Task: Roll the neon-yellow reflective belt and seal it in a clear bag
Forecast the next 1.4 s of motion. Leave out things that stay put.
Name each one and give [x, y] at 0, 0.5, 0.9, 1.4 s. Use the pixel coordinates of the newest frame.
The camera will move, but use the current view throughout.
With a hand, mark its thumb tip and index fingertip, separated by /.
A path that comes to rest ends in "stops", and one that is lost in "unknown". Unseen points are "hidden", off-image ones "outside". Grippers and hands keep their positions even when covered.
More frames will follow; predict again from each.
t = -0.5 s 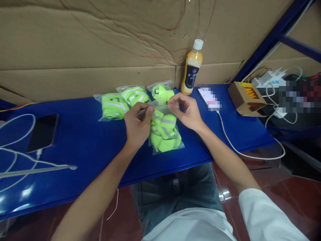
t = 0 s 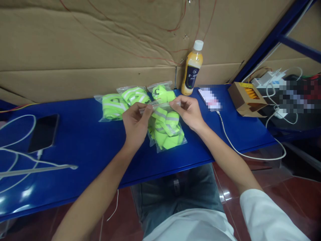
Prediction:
clear bag with rolled neon-yellow reflective belt: [168, 127] [171, 123] [172, 122] [188, 114]
left hand: [152, 105]/[151, 111] [153, 106]/[150, 113] [149, 104]/[152, 112] [165, 118]/[162, 111]
right hand: [168, 103]/[172, 108] [176, 94]/[178, 105] [173, 96]/[173, 106] [187, 85]/[187, 97]

